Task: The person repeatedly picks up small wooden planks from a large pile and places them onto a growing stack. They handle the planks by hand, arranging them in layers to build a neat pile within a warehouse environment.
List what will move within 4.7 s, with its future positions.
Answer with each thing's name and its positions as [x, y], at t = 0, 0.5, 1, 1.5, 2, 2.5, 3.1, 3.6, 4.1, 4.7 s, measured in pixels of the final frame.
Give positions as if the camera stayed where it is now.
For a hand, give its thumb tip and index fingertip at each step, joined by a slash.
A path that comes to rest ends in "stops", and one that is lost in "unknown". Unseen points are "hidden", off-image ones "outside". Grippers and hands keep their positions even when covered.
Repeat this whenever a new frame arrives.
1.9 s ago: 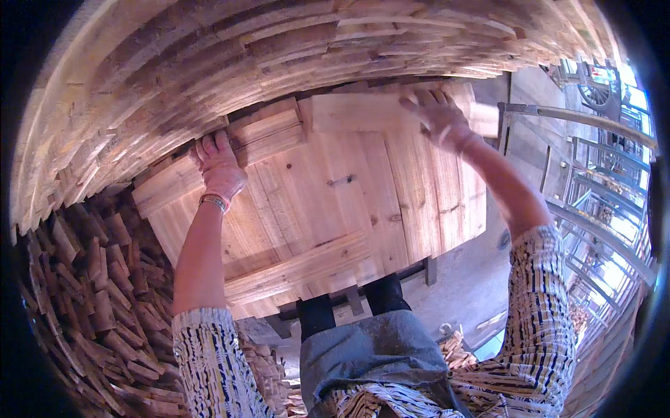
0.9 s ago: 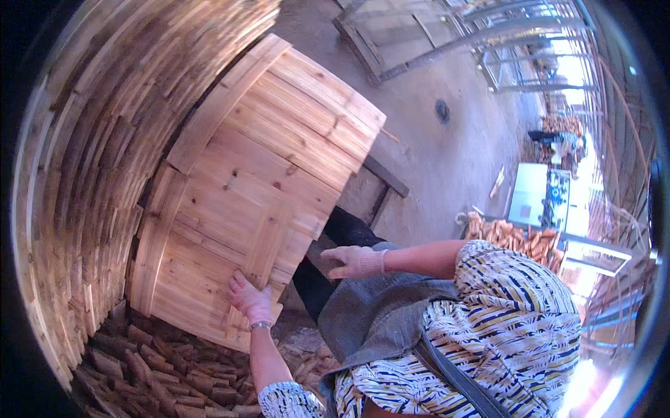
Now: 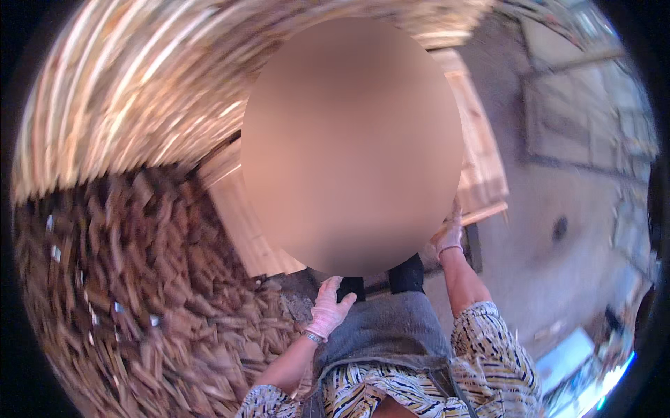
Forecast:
knotty wooden plank: [466, 217] [428, 257] [276, 395] outside outside outside [350, 264] [345, 245] [354, 252] outside
long knotty wooden plank: hidden hidden hidden hidden outside outside [252, 342] [259, 284] [262, 275] [221, 376]
left hand: [355, 295]/[341, 274] [355, 320]/[338, 309] outside [163, 406]/[162, 401] outside outside [324, 302]/[312, 268] [294, 265]/[293, 243] [291, 265]/[288, 241] [315, 350]/[310, 339]
right hand: [462, 215]/[447, 214] [456, 206]/[433, 207] [298, 293]/[288, 275] [301, 355]/[304, 338] [332, 324]/[332, 306] [322, 280]/[322, 213] [427, 228]/[422, 184] [424, 227]/[412, 190] [433, 222]/[411, 206] [342, 323]/[324, 302]

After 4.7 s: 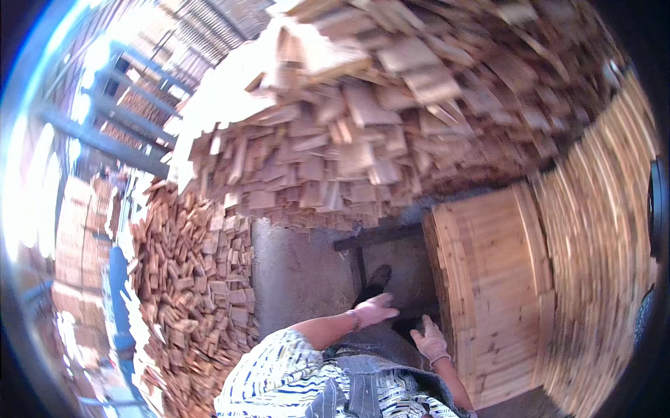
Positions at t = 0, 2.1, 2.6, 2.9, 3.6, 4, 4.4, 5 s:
bundle of wide wooden planks: [225, 99] [176, 117] [176, 121] [169, 133] [203, 91] [538, 120] [590, 277] [572, 275]
left hand: [397, 310]/[391, 294] [281, 150]/[281, 127] [245, 137]/[249, 125] [200, 153]/[218, 148] [207, 136]/[232, 124] [410, 116]/[426, 116] [561, 247]/[555, 249] [544, 249]/[540, 250]
right hand: [413, 332]/[428, 315] [203, 158]/[232, 135] [223, 122]/[226, 124] [225, 126]/[234, 129] [221, 104]/[260, 79] [517, 180]/[525, 165] [559, 292]/[561, 287] [526, 312]/[535, 337]

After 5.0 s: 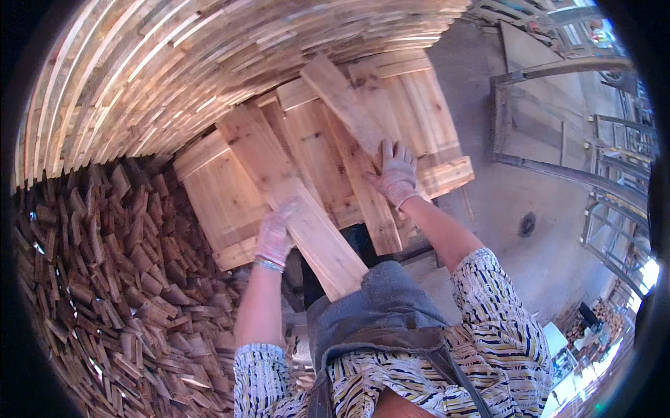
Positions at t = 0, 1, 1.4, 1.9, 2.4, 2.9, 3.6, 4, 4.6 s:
bundle of wide wooden planks: [314, 178] [259, 190] [240, 189] [222, 196] [230, 193] [232, 209] [328, 171] [305, 184] [255, 181]
left hand: [292, 202]/[292, 195] [239, 198]/[209, 196] [219, 213]/[190, 214] [204, 211]/[192, 209] [199, 210]/[193, 210] [196, 210]/[200, 208] [341, 190]/[332, 186] [304, 190]/[304, 188] [236, 209]/[206, 213]
right hand: [368, 175]/[391, 140] [301, 195]/[311, 161] [254, 201]/[266, 174] [226, 216]/[233, 184] [302, 198]/[314, 166] [227, 235]/[229, 213] [369, 157]/[399, 133] [366, 183]/[391, 156] [305, 196]/[318, 162]

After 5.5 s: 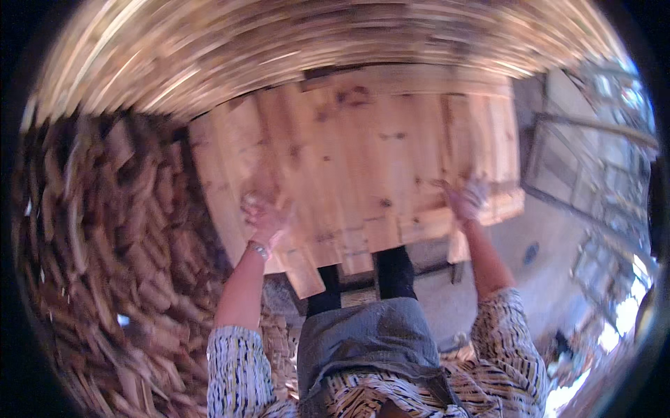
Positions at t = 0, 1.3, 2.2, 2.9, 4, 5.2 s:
bundle of wide wooden planks: [330, 178] [301, 176] [197, 228] stops
left hand: [287, 200]/[248, 195] [260, 200]/[233, 199] outside outside outside outside/[223, 417]
right hand: [443, 183]/[468, 164] [391, 193]/[402, 161] [340, 352]/[322, 331] outside outside outside/[255, 407]

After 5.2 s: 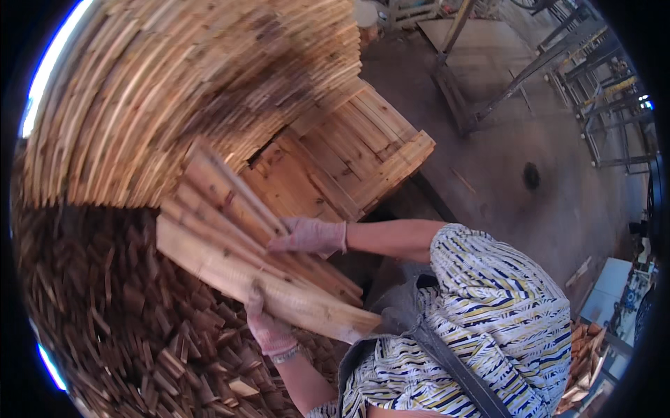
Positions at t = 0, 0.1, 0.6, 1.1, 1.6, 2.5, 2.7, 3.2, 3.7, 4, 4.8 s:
bundle of wooden planks: [262, 251] [272, 222] [341, 171] [337, 167] [340, 171] [294, 196] [304, 196] [322, 187] [318, 183] [311, 185] [325, 189]
left hand: [254, 293]/[255, 277] [262, 257]/[261, 247] [320, 190]/[312, 189] [331, 180]/[294, 185] [275, 231]/[241, 231] [272, 241]/[244, 232] [278, 234]/[243, 236] [281, 236]/[245, 233] [280, 236]/[243, 234] [279, 237]/[243, 236] [274, 240]/[240, 235]
right hand: [268, 250]/[272, 234] [283, 219]/[297, 203] [365, 164]/[382, 153] [357, 175]/[367, 145] [355, 168]/[373, 143] [305, 202]/[317, 174] [311, 203]/[324, 169] [341, 177]/[352, 148] [310, 190]/[317, 171] [328, 185]/[330, 157] [342, 174]/[351, 154]

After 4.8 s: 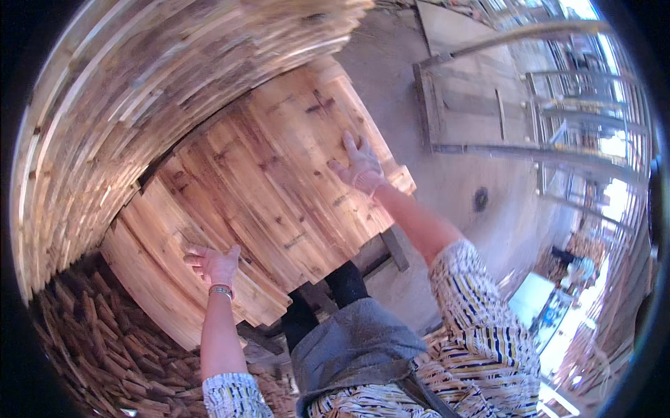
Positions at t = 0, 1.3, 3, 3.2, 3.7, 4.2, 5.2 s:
bundle of wooden planks: [304, 172] [308, 173] [287, 180] stops
long wooden plank: hidden hidden [260, 349] [258, 325] [198, 330] [147, 222] [155, 210]
pale wooden plank: hidden hidden [391, 250] [428, 234] [332, 179] [341, 197] [269, 139]
left hand: [237, 249]/[188, 247] [271, 240]/[228, 236] [259, 347]/[257, 343] [251, 328]/[252, 322] [237, 323]/[208, 327] [160, 223]/[136, 202] [157, 224]/[132, 204]
right hand: [338, 161]/[353, 132] [368, 154]/[374, 135] [413, 226]/[398, 229] [446, 213]/[431, 214] [343, 206]/[352, 166] [363, 212]/[346, 181] [270, 144]/[246, 140]

